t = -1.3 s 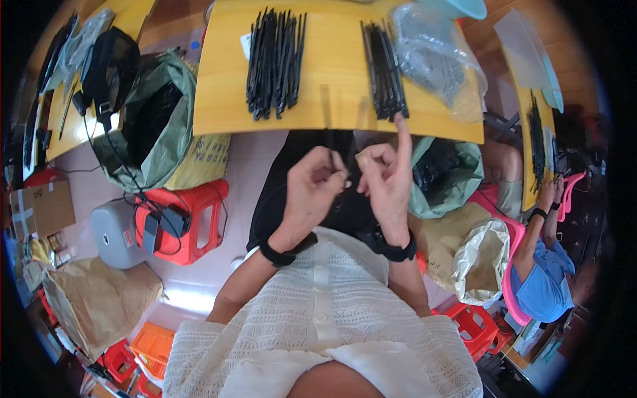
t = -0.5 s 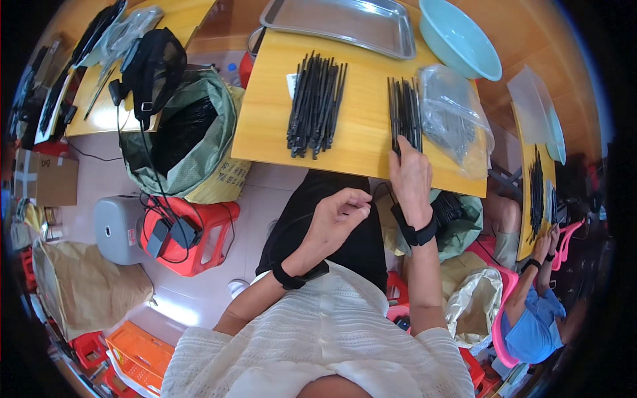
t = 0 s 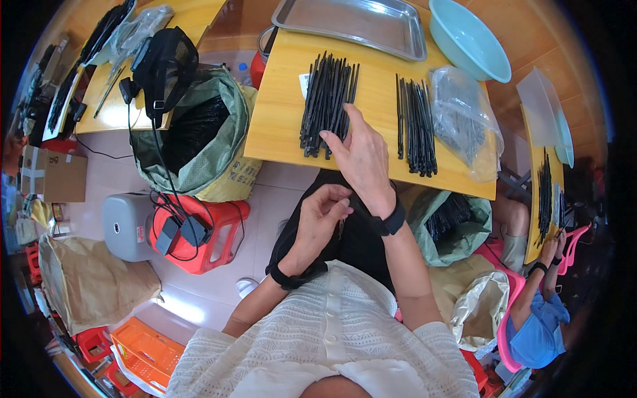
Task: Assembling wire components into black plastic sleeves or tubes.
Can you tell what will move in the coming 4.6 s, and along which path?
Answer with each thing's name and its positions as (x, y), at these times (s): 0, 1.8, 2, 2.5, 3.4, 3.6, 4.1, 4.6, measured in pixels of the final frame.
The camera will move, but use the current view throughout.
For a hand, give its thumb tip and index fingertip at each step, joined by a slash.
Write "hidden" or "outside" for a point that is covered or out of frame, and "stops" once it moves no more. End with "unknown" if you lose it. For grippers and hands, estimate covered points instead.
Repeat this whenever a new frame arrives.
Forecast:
black hinged plastic rib: hidden (376, 171) (378, 172) (381, 176) (371, 175) (368, 175) (367, 176) (389, 179)
thin hooked metal wire: hidden hidden hidden hidden hidden (485, 159) (492, 179) (434, 195)
left hand: (346, 203)/(348, 194) (371, 199)/(376, 191) (378, 203)/(379, 200) (385, 218)/(385, 206) (377, 219)/(376, 208) (374, 219)/(373, 208) (374, 221)/(375, 209) (387, 234)/(394, 208)
right hand: (332, 135)/(351, 111) (379, 209)/(391, 183) (396, 203)/(400, 188) (400, 196)/(397, 191) (476, 162)/(476, 162) (478, 176)/(476, 176) (489, 188)/(486, 189) (426, 206)/(424, 197)

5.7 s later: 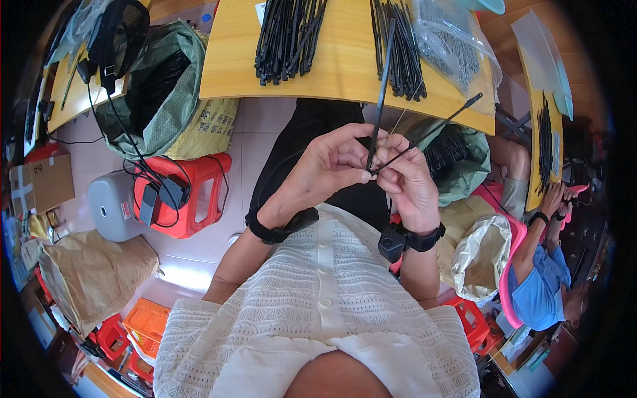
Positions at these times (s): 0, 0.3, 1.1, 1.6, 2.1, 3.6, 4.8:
black hinged plastic rib: (377, 119) (380, 122) (361, 113) (360, 113) (364, 121) (366, 128) (385, 48)
thin hooked metal wire: (396, 124) (398, 124) (405, 116) (416, 125) (407, 127) (392, 123) hidden
left hand: (370, 178)/(377, 133) (368, 179)/(377, 137) (368, 158)/(364, 160) (372, 158)/(364, 160) (373, 163)/(370, 162) (364, 162)/(367, 154) (366, 59)/(359, 37)
right hand: (385, 153)/(387, 145) (386, 153)/(386, 144) (400, 135)/(400, 126) (399, 132)/(398, 128) (402, 128)/(413, 112) (381, 135)/(405, 97) (386, 79)/(393, 70)

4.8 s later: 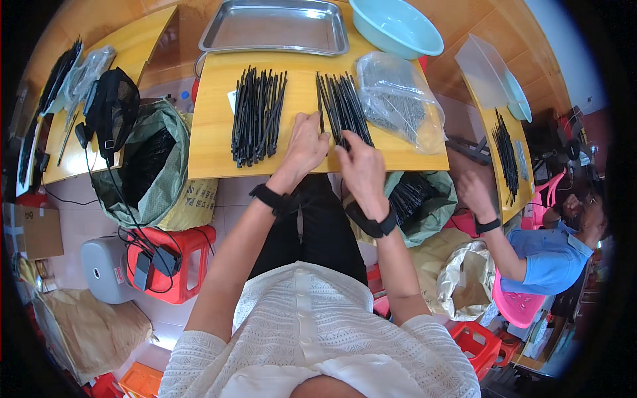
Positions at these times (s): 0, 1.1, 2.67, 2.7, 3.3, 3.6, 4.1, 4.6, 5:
black hinged plastic rib: hidden hidden (338, 160) (339, 158) (289, 156) (290, 157) (290, 158) (341, 172) (343, 175)
thin hooked metal wire: hidden hidden hidden hidden hidden hidden (436, 142) (389, 164) (370, 185)
left hand: (323, 132)/(316, 112) (254, 175)/(257, 167) (340, 206)/(335, 197) (341, 206)/(336, 196) (313, 205)/(305, 195) unknown
right hand: (340, 148)/(346, 137) (300, 137)/(304, 128) (342, 181)/(341, 174) (343, 181)/(342, 175) (412, 120)/(412, 118) (406, 110)/(408, 109) (431, 131)/(433, 133) (395, 158)/(391, 151) (385, 169)/(380, 164)

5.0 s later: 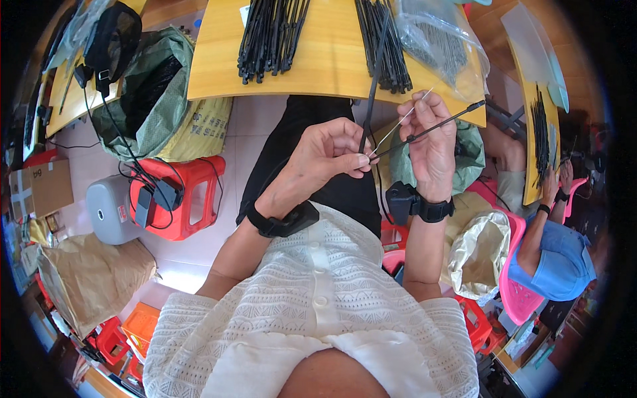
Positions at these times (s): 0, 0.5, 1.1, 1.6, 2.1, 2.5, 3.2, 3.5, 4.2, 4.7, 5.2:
black hinged plastic rib: (370, 101) (363, 98) (362, 102) (365, 104) (367, 107) (366, 108) (368, 110) (358, 108) (355, 111) (359, 122) (361, 131)
thin hooked metal wire: (402, 119) (386, 130) (393, 123) (396, 113) (395, 115) (394, 117) (392, 119) (388, 126) (387, 126) (395, 116) (390, 117)
left hand: (368, 157)/(366, 147) (362, 154)/(359, 141) (364, 160)/(360, 138) (363, 164)/(362, 135) (363, 167)/(362, 138) (364, 166)/(362, 138) (363, 170)/(359, 147) (364, 161)/(355, 152) (362, 159)/(354, 157) (357, 164)/(346, 161) (358, 171)/(352, 168)
right hand: (421, 103)/(416, 97) (383, 128)/(381, 118) (390, 126)/(387, 119) stops

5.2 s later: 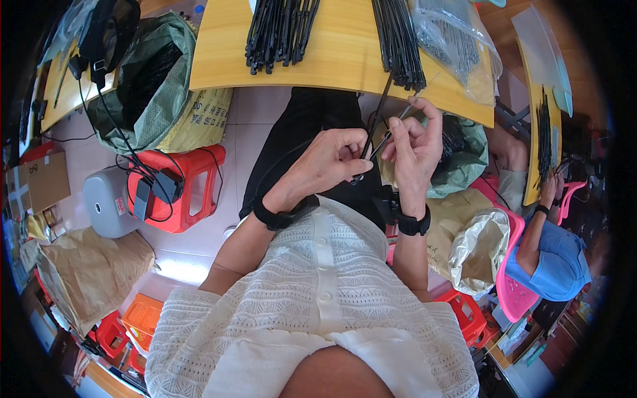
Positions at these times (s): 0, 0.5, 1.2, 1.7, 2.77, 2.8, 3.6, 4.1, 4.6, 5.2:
black hinged plastic rib: (373, 127) (364, 125) (367, 105) (366, 55) (368, 25) stops
black hinged plastic rib: hidden hidden hidden hidden (332, 17) (333, 17) (341, 28) (362, 68) (362, 86) (341, 73)
left hand: (368, 167)/(362, 165) (365, 152)/(366, 145) (369, 131)/(378, 117) (372, 86)/(376, 69) (325, 95)/(322, 70) (327, 93)/(325, 67) (321, 59)/(306, 41) (341, 81)/(351, 74) (365, 116)/(363, 119) (354, 128)/(356, 121)
right hand: (392, 120)/(408, 102) (380, 126)/(394, 103) (380, 113)/(399, 75) (370, 108)/(379, 80) (341, 43)/(344, 33) (342, 44)/(345, 33) (358, 62)/(356, 45) (379, 98)/(383, 83) (368, 111)/(371, 104) (461, 81)/(457, 77)

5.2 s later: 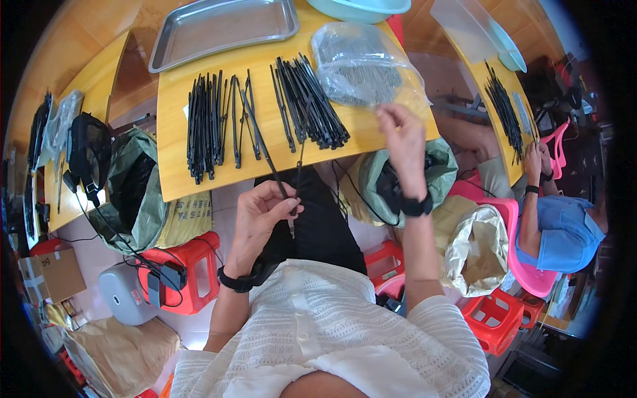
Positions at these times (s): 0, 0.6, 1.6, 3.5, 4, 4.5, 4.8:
black hinged plastic rib: (269, 159) (265, 165) (269, 168) hidden (274, 184) (284, 175) (285, 171)
thin hooked metal wire: hidden hidden hidden hidden (432, 127) (338, 172) (321, 193)
right hand: (382, 114)/(380, 112) (386, 89)/(388, 95) (395, 95)/(397, 93) (406, 103)/(406, 108) (434, 142)/(432, 142) (338, 179)/(337, 173) (323, 196)/(322, 189)

